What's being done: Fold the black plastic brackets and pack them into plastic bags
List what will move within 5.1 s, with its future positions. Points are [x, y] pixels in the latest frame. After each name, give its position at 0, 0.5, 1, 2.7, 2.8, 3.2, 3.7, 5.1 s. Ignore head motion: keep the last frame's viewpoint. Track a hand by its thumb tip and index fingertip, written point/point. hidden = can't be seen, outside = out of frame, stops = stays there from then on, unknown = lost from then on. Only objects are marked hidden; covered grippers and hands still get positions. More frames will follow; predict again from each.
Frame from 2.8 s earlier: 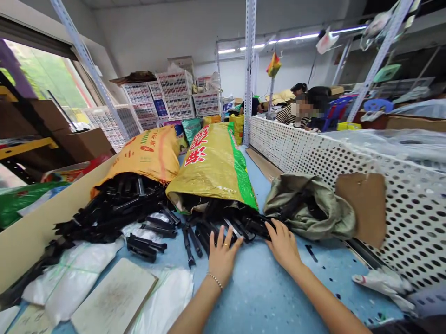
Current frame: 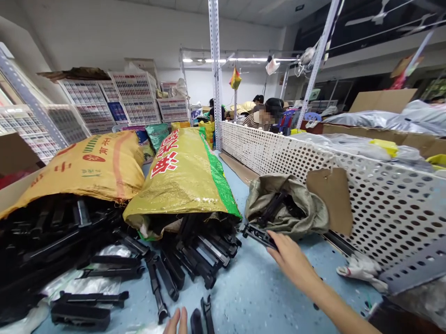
gray-green woven sack: [286, 206] [286, 206] [286, 206] [274, 189] [273, 193] [285, 187] stops
black plastic folding bracket: [202, 320] [202, 320] [202, 320] hidden hidden hidden hidden outside
black plastic folding bracket: [260, 237] outside outside hidden hidden hidden hidden hidden
right hand: [269, 247]/[264, 234] [241, 312]/[235, 292] [248, 311]/[232, 299] [281, 178]/[272, 163] [281, 176]/[273, 161] [298, 156]/[295, 156] [274, 184]/[276, 179] [265, 264]/[264, 273]

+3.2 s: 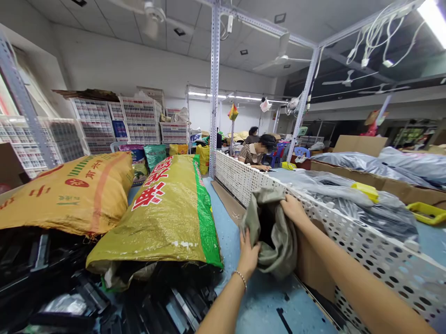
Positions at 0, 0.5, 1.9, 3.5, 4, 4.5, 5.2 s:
black plastic folding bracket: hidden hidden hidden [180, 311] hidden hidden outside
left hand: [258, 240]/[248, 226] [248, 233]/[249, 231] outside outside outside outside outside
right hand: [283, 200]/[281, 198] [261, 227]/[263, 220] outside [199, 324]/[197, 314] outside outside outside

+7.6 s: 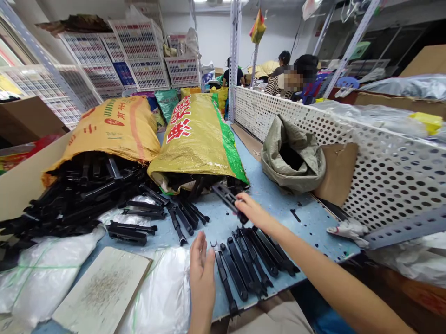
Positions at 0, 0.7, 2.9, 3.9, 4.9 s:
black plastic folding bracket: [229, 200] [215, 267] [212, 302] [161, 255] [171, 306]
clear plastic bag: hidden hidden hidden [168, 297] [164, 289]
left hand: [209, 247]/[200, 233] [223, 253]/[224, 249] [184, 294]/[185, 290] [163, 290]/[163, 299] [139, 312]/[147, 271]
right hand: [237, 204]/[233, 205] [225, 233]/[224, 242] [240, 311]/[227, 288] [180, 261]/[173, 273] [197, 290]/[185, 333]

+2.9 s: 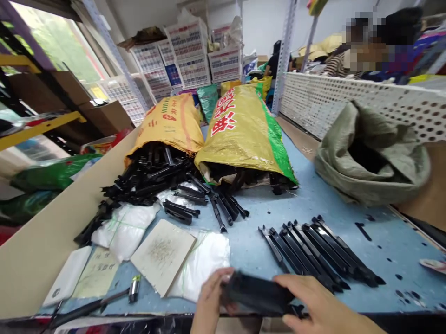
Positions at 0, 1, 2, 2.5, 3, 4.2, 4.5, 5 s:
black plastic folding bracket: [281, 254] [281, 254] [281, 254] [281, 254] [276, 260] [212, 256] stops
black plastic folding bracket: [259, 293] [220, 237] [223, 281] [217, 269] [180, 329] hidden hidden hidden
clear plastic bag: hidden [210, 273] [206, 265] [215, 265] [179, 333] hidden hidden hidden
left hand: [225, 276]/[224, 273] [206, 266]/[205, 274] [187, 277]/[193, 246] [234, 328]/[237, 285] [182, 326]/[187, 321] [200, 267]/[197, 272] [205, 268]/[194, 271] [196, 264]/[188, 269]
right hand: [285, 314]/[269, 285] [223, 246]/[216, 254] [237, 277]/[225, 310] outside/[218, 303] [291, 261]/[279, 247] [220, 266]/[216, 263] [221, 262]/[219, 262] [221, 264]/[218, 265]

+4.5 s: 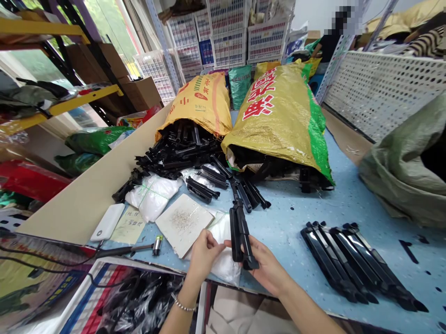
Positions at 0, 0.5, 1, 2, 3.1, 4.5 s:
black plastic folding bracket: [333, 263] [333, 263] [333, 263] [333, 263] [322, 253] [259, 269]
black plastic folding bracket: [241, 236] [238, 238] [240, 240] [244, 263] hidden hidden
left hand: [222, 246]/[212, 246] [214, 240]/[206, 243] [226, 250]/[218, 245] [199, 249]/[211, 227] [211, 288]/[215, 281] [224, 250]/[215, 247]
right hand: [241, 244]/[237, 243] [239, 246]/[235, 246] [241, 249]/[238, 248] [248, 271]/[245, 278] [335, 255]/[305, 230] [266, 281]/[257, 288]

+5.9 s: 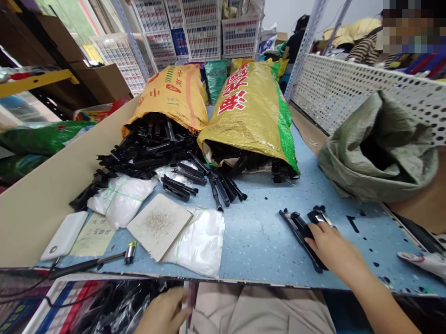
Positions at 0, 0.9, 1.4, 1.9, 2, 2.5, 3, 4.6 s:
black plastic folding bracket: [305, 239] [217, 212] [214, 251] [177, 296] hidden hidden hidden hidden
black plastic folding bracket: [324, 221] [324, 221] [324, 221] [324, 221] [324, 221] [306, 242] [228, 218] [221, 264]
clear plastic bag: [201, 241] [205, 243] [207, 238] [174, 292] hidden hidden hidden hidden
right hand: [310, 236]/[309, 232] [219, 227]/[219, 231] [223, 260]/[218, 267] [247, 273]/[233, 259] [283, 241]/[268, 230] [316, 226]/[304, 223] [244, 233]/[238, 238] [233, 275]/[231, 289]

